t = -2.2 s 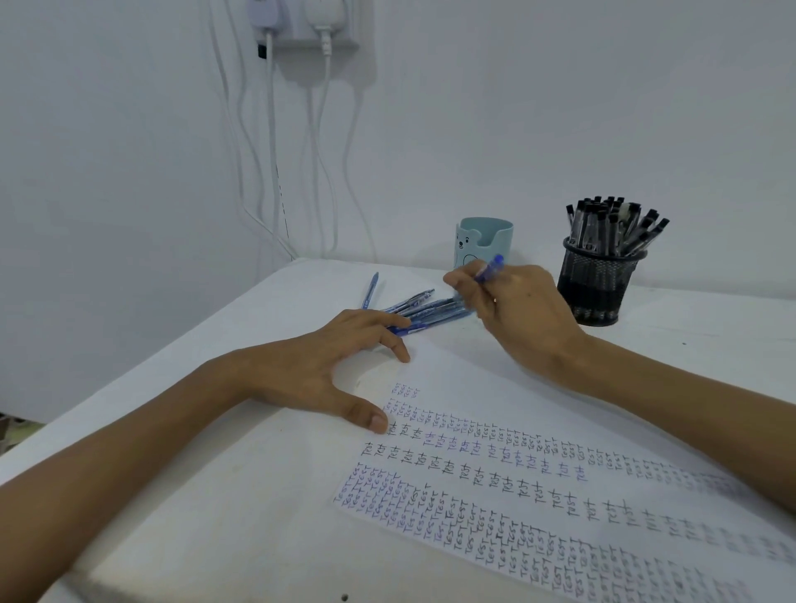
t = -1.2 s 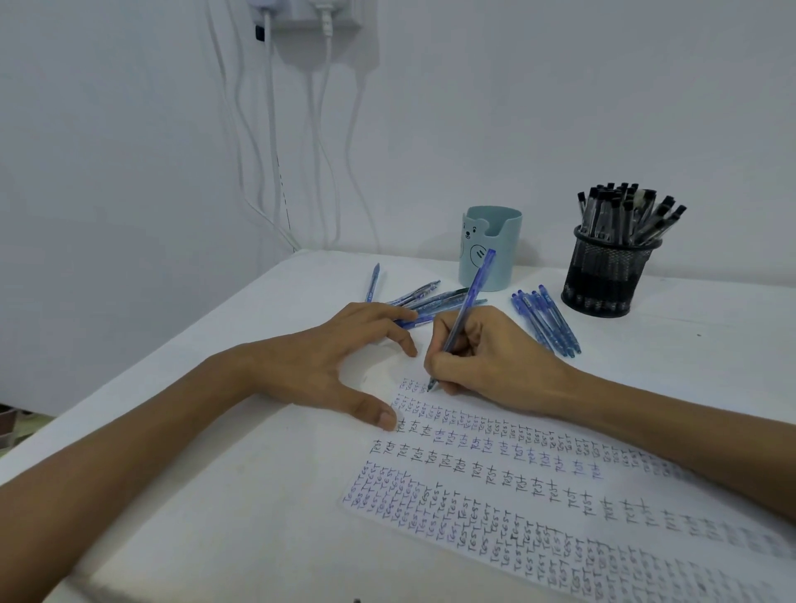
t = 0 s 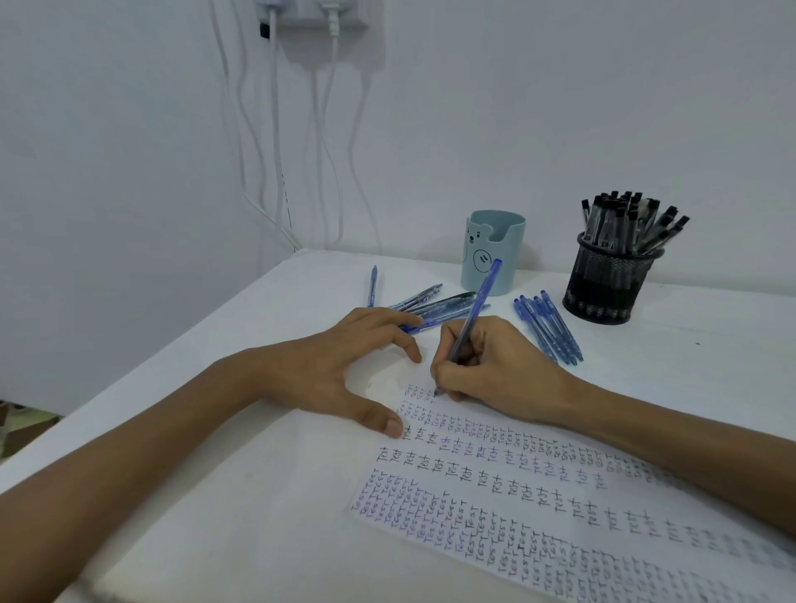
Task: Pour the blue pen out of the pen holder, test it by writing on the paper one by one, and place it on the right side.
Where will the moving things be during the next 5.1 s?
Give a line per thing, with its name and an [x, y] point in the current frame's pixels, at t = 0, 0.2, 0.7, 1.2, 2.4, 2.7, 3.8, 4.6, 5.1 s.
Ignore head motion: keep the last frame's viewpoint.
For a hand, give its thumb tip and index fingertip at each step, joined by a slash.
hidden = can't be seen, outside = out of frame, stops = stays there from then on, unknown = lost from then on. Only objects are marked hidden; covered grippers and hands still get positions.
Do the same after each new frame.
blue ballpoint pen: [469, 326] [466, 325] [468, 325] [483, 309] [531, 317] [535, 332] hidden hidden hidden
blue ballpoint pen: hidden hidden hidden hidden [450, 327] [450, 327] [463, 294] [503, 273] [490, 291]
left hand: [396, 431]/[425, 363] [395, 433]/[423, 364] [393, 431]/[422, 362] [395, 432]/[422, 363] [394, 419]/[423, 342] [391, 418]/[421, 345] stops
right hand: [432, 375]/[440, 379] [431, 376]/[441, 381] [432, 374]/[443, 379] [442, 339]/[453, 351] [498, 292]/[515, 284] [510, 295]/[543, 296] [464, 303]/[466, 299] [478, 261]/[472, 273] [473, 286]/[459, 305]

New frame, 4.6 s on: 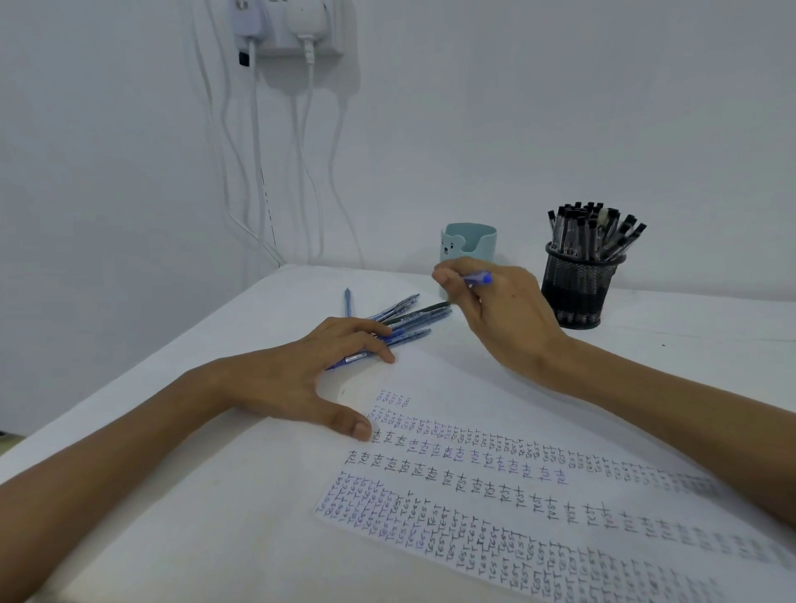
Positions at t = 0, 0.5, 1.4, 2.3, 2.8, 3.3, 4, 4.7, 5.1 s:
blue ballpoint pen: [470, 280] [459, 298] [446, 335] [445, 332] [444, 335] [442, 333] [445, 327] [445, 330] [455, 323]
left hand: [367, 428]/[399, 356] [368, 426]/[399, 354] [369, 433]/[399, 361] [367, 433]/[405, 369] stops
right hand: [444, 268]/[442, 281] [443, 293]/[430, 312] [414, 376]/[420, 383] [411, 377]/[420, 385] [408, 380]/[419, 387] [409, 377]/[422, 384] [411, 373]/[423, 378] [415, 317]/[423, 320] [421, 304]/[425, 323]

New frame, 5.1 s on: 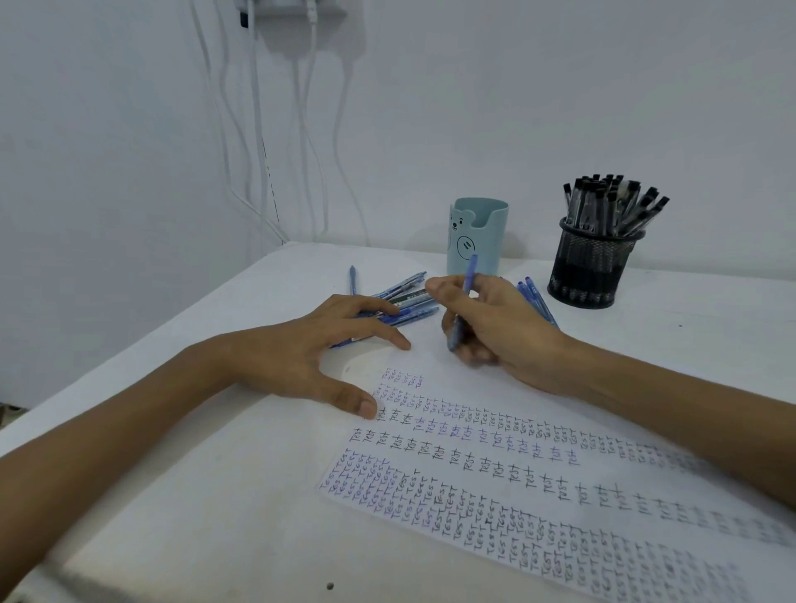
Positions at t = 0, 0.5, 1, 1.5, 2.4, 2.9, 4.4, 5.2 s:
blue ballpoint pen: [464, 301] [523, 290] hidden hidden hidden hidden hidden hidden
blue ballpoint pen: [391, 323] [391, 323] [391, 323] [416, 325] [470, 257] [443, 312] stops
right hand: [428, 280]/[433, 301] [496, 294]/[536, 289] [447, 305]/[435, 293] [433, 325]/[431, 320] [456, 238]/[446, 280] [425, 336]/[411, 349] [425, 353]/[440, 365] [428, 352]/[442, 362]

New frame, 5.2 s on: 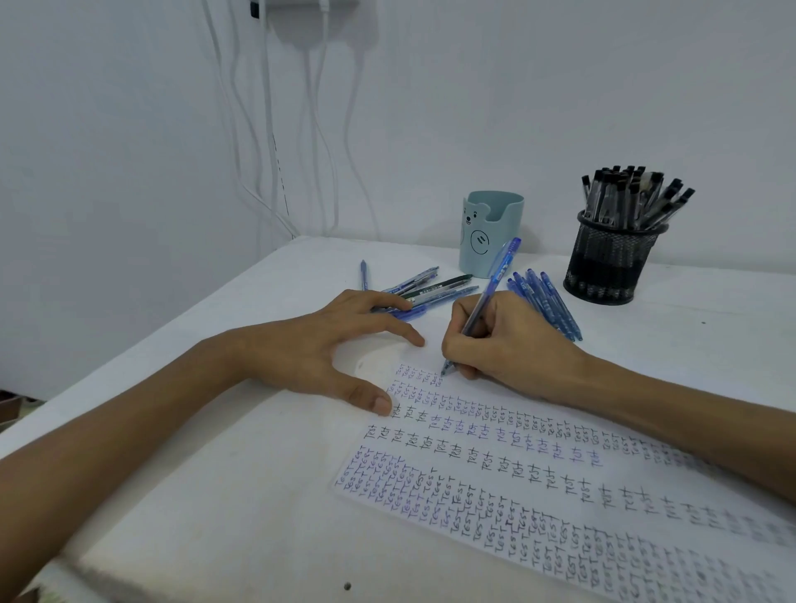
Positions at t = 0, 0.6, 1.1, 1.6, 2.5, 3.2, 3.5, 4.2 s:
blue ballpoint pen: [481, 306] [491, 289] [529, 244] [565, 290] hidden hidden hidden [577, 310]
blue ballpoint pen: [435, 302] [435, 302] [435, 302] [435, 302] [443, 314] [488, 289] [495, 252] [486, 295]
right hand: [443, 348]/[457, 359] [446, 289]/[444, 305] [515, 205]/[505, 247] [539, 268]/[565, 257] [449, 307]/[448, 304] [448, 293]/[509, 300] [461, 236]/[478, 285] [442, 334]/[443, 345]

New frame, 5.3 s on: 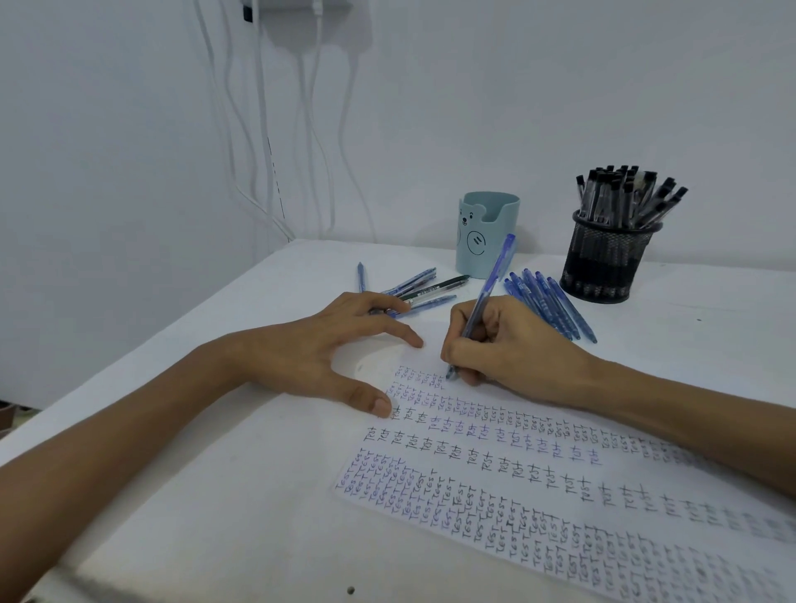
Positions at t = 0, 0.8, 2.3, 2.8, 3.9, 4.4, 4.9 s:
blue ballpoint pen: [481, 305] [479, 307] [499, 278] [477, 310] [557, 312] hidden hidden
blue ballpoint pen: [420, 308] [420, 308] [420, 308] [420, 308] [420, 308] [418, 316] [448, 288]
left hand: [385, 413]/[423, 345] [384, 412]/[424, 345] [392, 397]/[425, 348] [377, 326]/[380, 323] [386, 343]/[392, 326] [373, 333]/[383, 305] [376, 319]/[381, 291]
right hand: [443, 354]/[453, 365] [439, 357]/[452, 366] [468, 266]/[457, 315] [474, 259]/[466, 297] [518, 258]/[526, 251] [428, 311]/[420, 303] [456, 286]/[453, 280]

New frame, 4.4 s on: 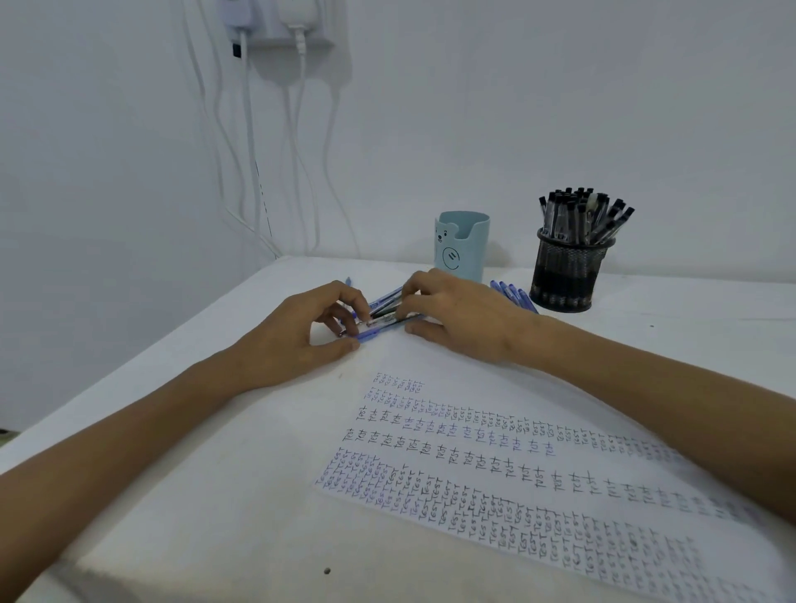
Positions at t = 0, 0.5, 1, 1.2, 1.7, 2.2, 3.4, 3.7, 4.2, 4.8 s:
blue ballpoint pen: [392, 326] [417, 300] [426, 297] [430, 292] [459, 291] [450, 315] stops
left hand: [354, 343]/[363, 317] [356, 330]/[361, 305] [372, 391]/[386, 336] [375, 399]/[390, 340] [371, 407]/[393, 349] stops
right hand: [405, 322]/[398, 315] [430, 299]/[428, 293] [406, 301]/[463, 309] [405, 295]/[461, 307] [429, 300]/[427, 320] [424, 345]/[431, 354] [422, 367]/[433, 376] [421, 363]/[435, 373] stops

